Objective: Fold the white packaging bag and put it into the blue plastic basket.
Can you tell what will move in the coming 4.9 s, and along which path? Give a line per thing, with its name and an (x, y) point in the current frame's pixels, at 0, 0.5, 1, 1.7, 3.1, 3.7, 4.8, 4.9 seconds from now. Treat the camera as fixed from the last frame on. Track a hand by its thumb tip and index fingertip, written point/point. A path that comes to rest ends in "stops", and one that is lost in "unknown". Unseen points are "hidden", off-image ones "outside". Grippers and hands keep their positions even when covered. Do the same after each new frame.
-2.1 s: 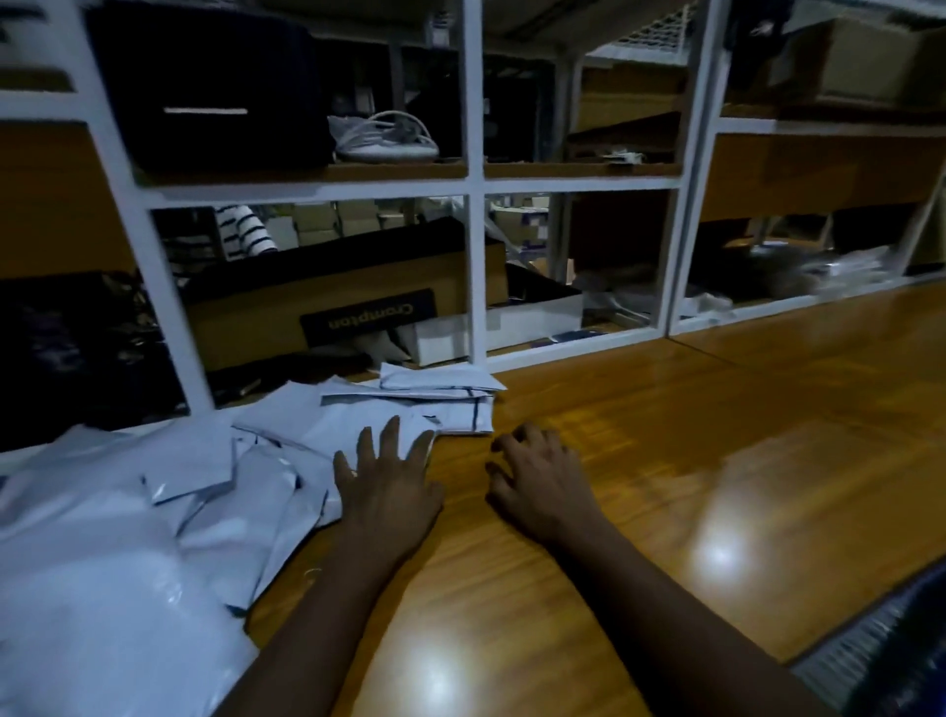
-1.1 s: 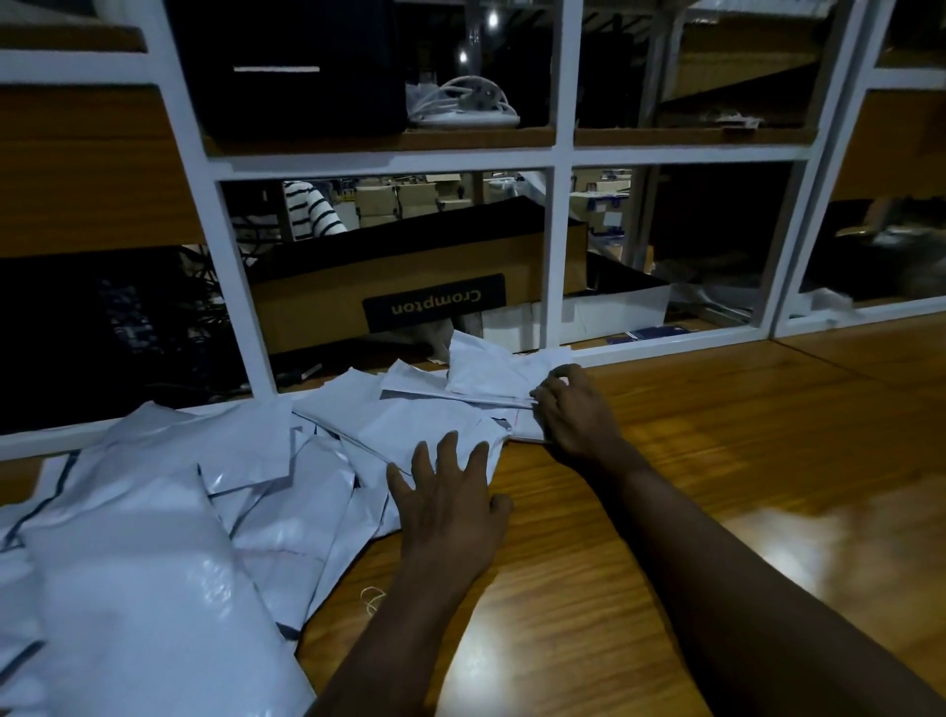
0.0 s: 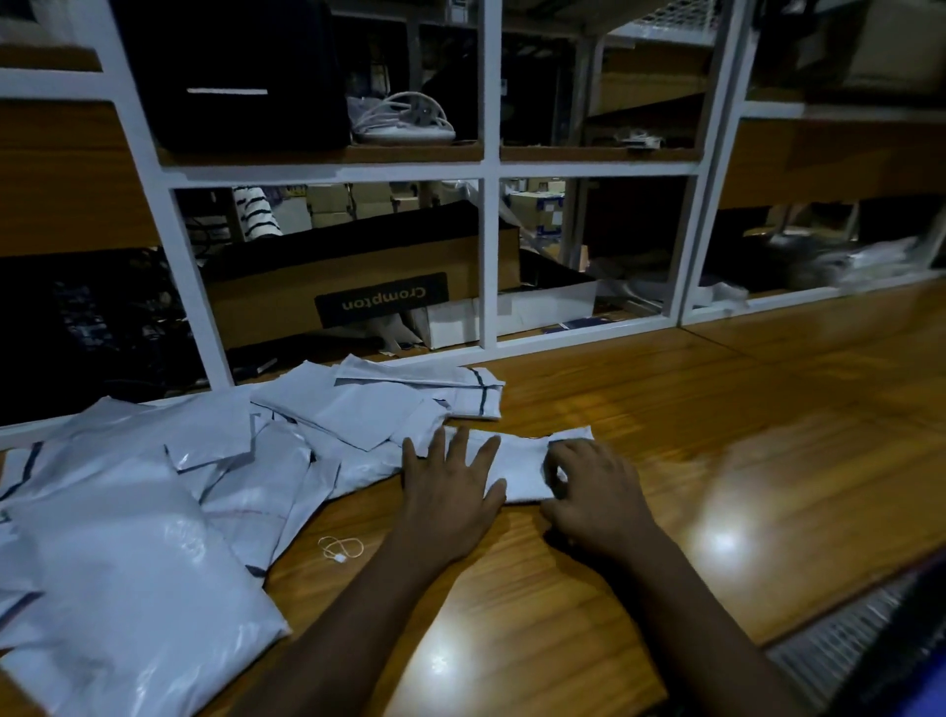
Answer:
white packaging bag: (514, 464) (548, 495) (572, 496) (568, 498) (572, 495) (576, 497) (566, 490) (565, 490)
left hand: (505, 473)/(493, 432) (547, 501)/(542, 453) (568, 458)/(559, 463) (570, 464)/(552, 426) (529, 461)/(533, 443) (570, 474)/(566, 476) (557, 501)/(560, 456) (561, 501)/(560, 455)
right hand: (546, 508)/(555, 490) (563, 487)/(565, 462) (578, 461)/(569, 463) (572, 474)/(573, 437) (548, 471)/(545, 445) (588, 479)/(585, 474) (574, 502)/(567, 456) (571, 498)/(567, 454)

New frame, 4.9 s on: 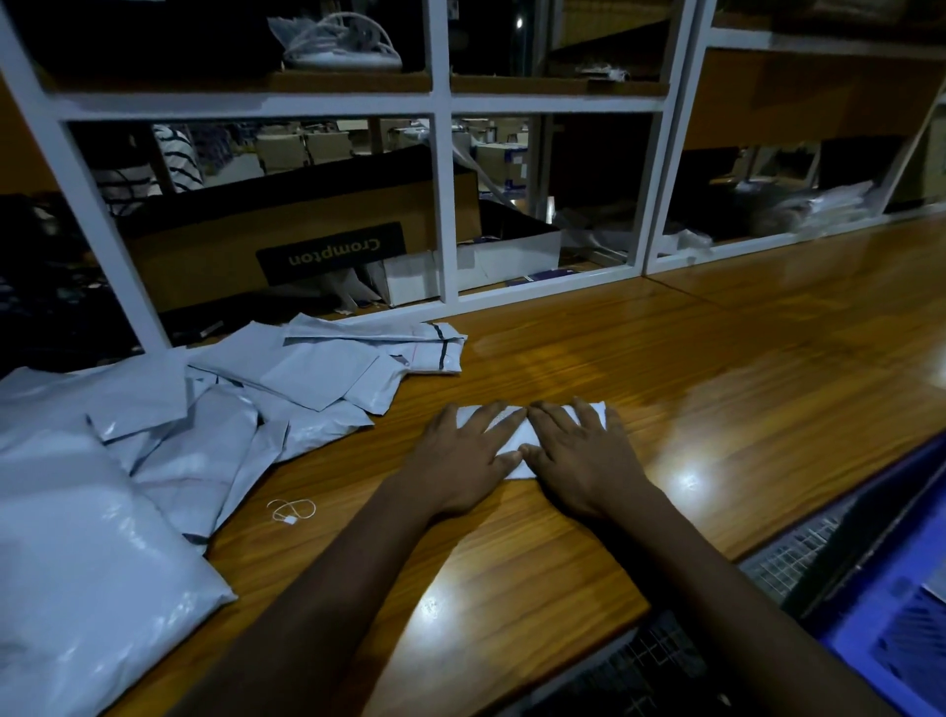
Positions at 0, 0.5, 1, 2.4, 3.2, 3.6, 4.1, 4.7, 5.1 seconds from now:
white packaging bag: (525, 439) (530, 454) (531, 457) (522, 457) (521, 459) (521, 454) stops
left hand: (521, 451)/(520, 406) (533, 419)/(524, 394) (528, 438)/(524, 413) (512, 415)/(497, 379) (504, 415)/(488, 411) (514, 409)/(507, 379) (510, 410)/(498, 371) (514, 429)/(512, 404) (521, 443)/(513, 405)
right hand: (529, 447)/(528, 404) (544, 426)/(550, 420) (536, 438)/(536, 408) (514, 427)/(530, 404) (532, 418)/(548, 395) (513, 408)/(534, 378) (527, 419)/(543, 422) (514, 446)/(518, 413) (509, 486)/(518, 404)

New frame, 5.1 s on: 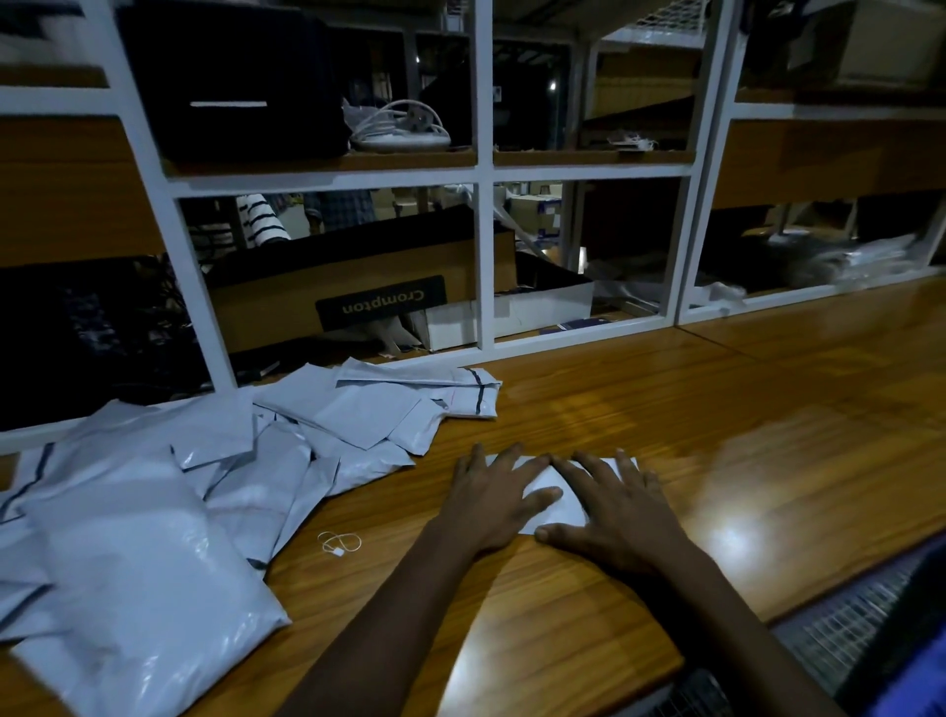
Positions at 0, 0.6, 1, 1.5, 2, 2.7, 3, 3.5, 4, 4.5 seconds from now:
white packaging bag: (553, 495) (536, 492) (538, 486) (575, 485) (931, 458) outside outside outside outside outside
left hand: (554, 489)/(547, 451) (532, 502)/(499, 435) (510, 489)/(498, 444) (520, 473)/(507, 431) (732, 481)/(715, 431) (850, 527)/(852, 493) (850, 524)/(852, 492) (849, 523)/(851, 494) (790, 481)/(789, 471) (509, 472)/(510, 466)
right hand: (544, 531)/(552, 451) (560, 502)/(565, 446) (532, 524)/(539, 450) (540, 517)/(551, 438) (827, 481)/(862, 396) outside outside outside outside (576, 462)/(580, 417)

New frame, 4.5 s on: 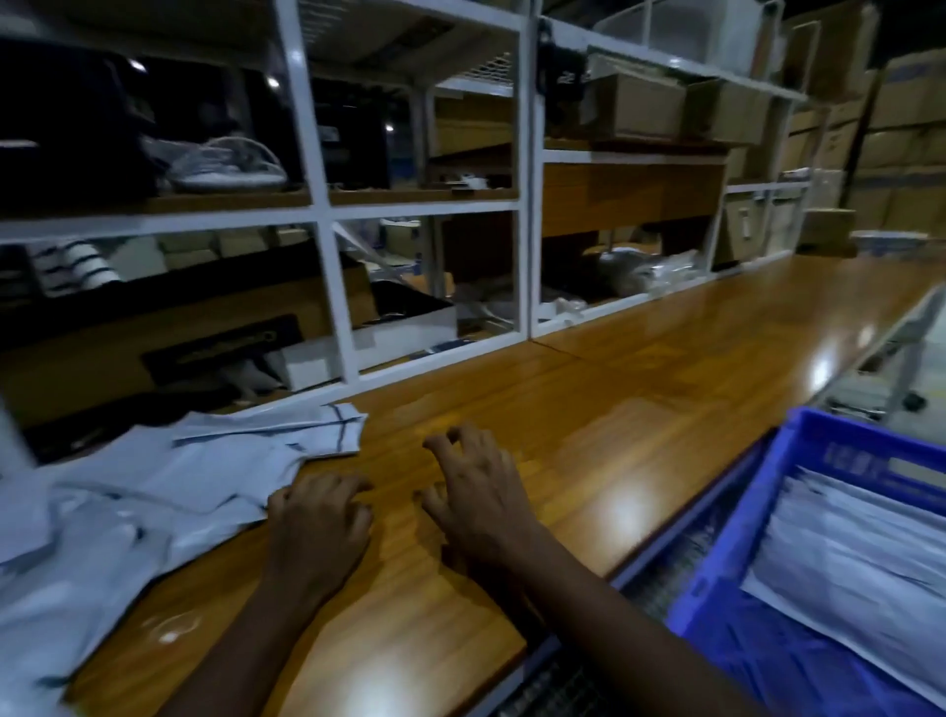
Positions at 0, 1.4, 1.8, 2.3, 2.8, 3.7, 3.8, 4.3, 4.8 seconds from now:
white packaging bag: (269, 423) (337, 447) (378, 504) (430, 522) (446, 507) (438, 513) (439, 512) (443, 509) (464, 508)
left hand: (361, 507)/(367, 500) (331, 425)/(329, 425) (403, 498)/(391, 499) (407, 515)/(412, 484) (422, 501)/(416, 462) (453, 490)/(447, 461) (447, 485)/(440, 458) (436, 484)/(427, 459) (406, 498)/(407, 468)
right hand: (424, 485)/(425, 441) (391, 430)/(402, 406) (407, 468)/(407, 435) (412, 483)/(426, 479) (420, 501)/(424, 466) (450, 483)/(450, 467) (452, 481)/(454, 461) (452, 490)/(453, 465) (417, 491)/(414, 462)

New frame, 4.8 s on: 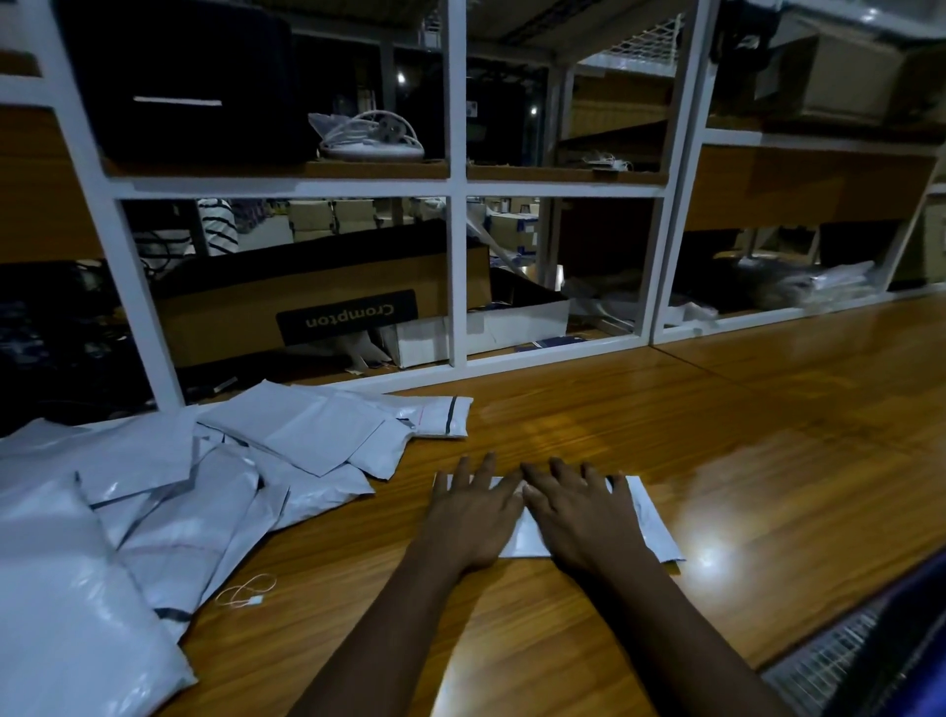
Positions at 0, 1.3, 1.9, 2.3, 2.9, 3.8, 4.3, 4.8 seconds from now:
white packaging bag: (554, 517) (532, 525) (529, 521) (536, 521) (512, 526) (510, 543) (515, 553) (586, 524)
left hand: (514, 499)/(515, 467) (531, 486)/(527, 457) (558, 503)/(543, 459) (504, 501)/(496, 461) (502, 541)/(492, 478) (464, 532)/(462, 488) (464, 525)/(463, 486) (492, 508)/(494, 479)
right hand: (533, 496)/(525, 462) (559, 497)/(566, 471) (563, 498)/(569, 471) (566, 484)/(571, 466) (510, 554)/(520, 473) (540, 576)/(541, 508) (521, 595)/(527, 499) (557, 560)/(560, 468)

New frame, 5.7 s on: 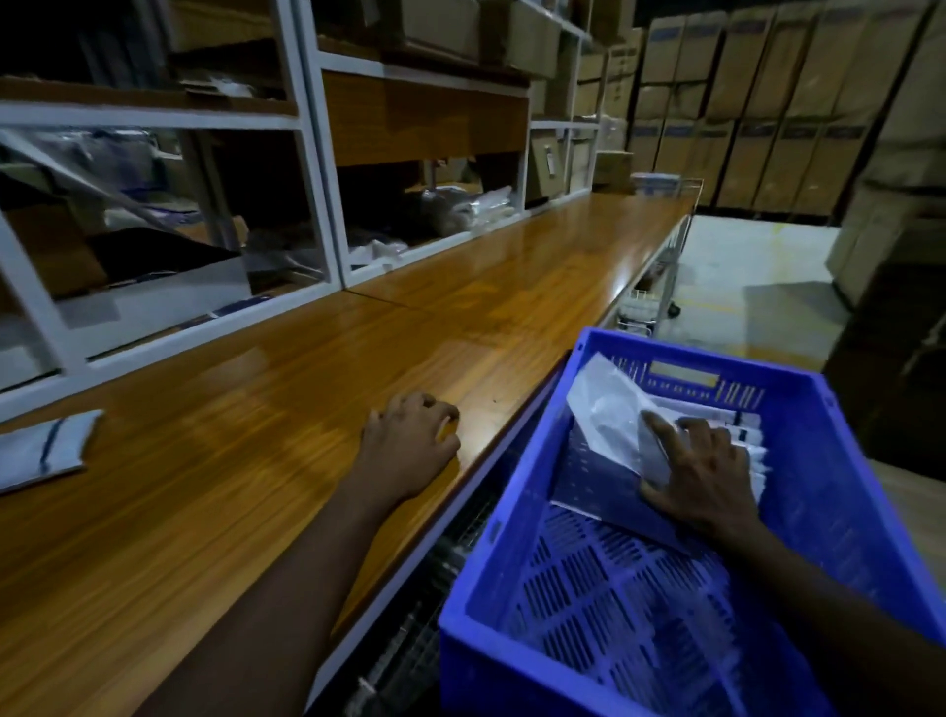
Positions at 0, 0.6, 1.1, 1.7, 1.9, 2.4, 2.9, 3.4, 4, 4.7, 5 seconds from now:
white packaging bag: (650, 436) (658, 478) (655, 483) (658, 519) (658, 519) (658, 519) hidden hidden hidden hidden hidden
white packaging bag: outside outside outside outside outside outside outside outside outside (118, 553) (113, 581)
left hand: (455, 430)/(455, 411) (459, 428)/(457, 406) (458, 428)/(457, 409) (354, 437)/(353, 396) (238, 474)/(247, 433) outside outside outside outside/(15, 566) (48, 591)/(96, 559) (119, 536)/(102, 533)
right hand: (642, 492)/(653, 435) (641, 562)/(639, 460) (614, 517)/(624, 428) (463, 395)/(476, 331) (330, 434)/(331, 366) (58, 562)/(62, 514) (81, 519)/(107, 490) (86, 500)/(95, 480) (148, 448)/(146, 440) (133, 514)/(156, 482) (167, 534)/(207, 500)

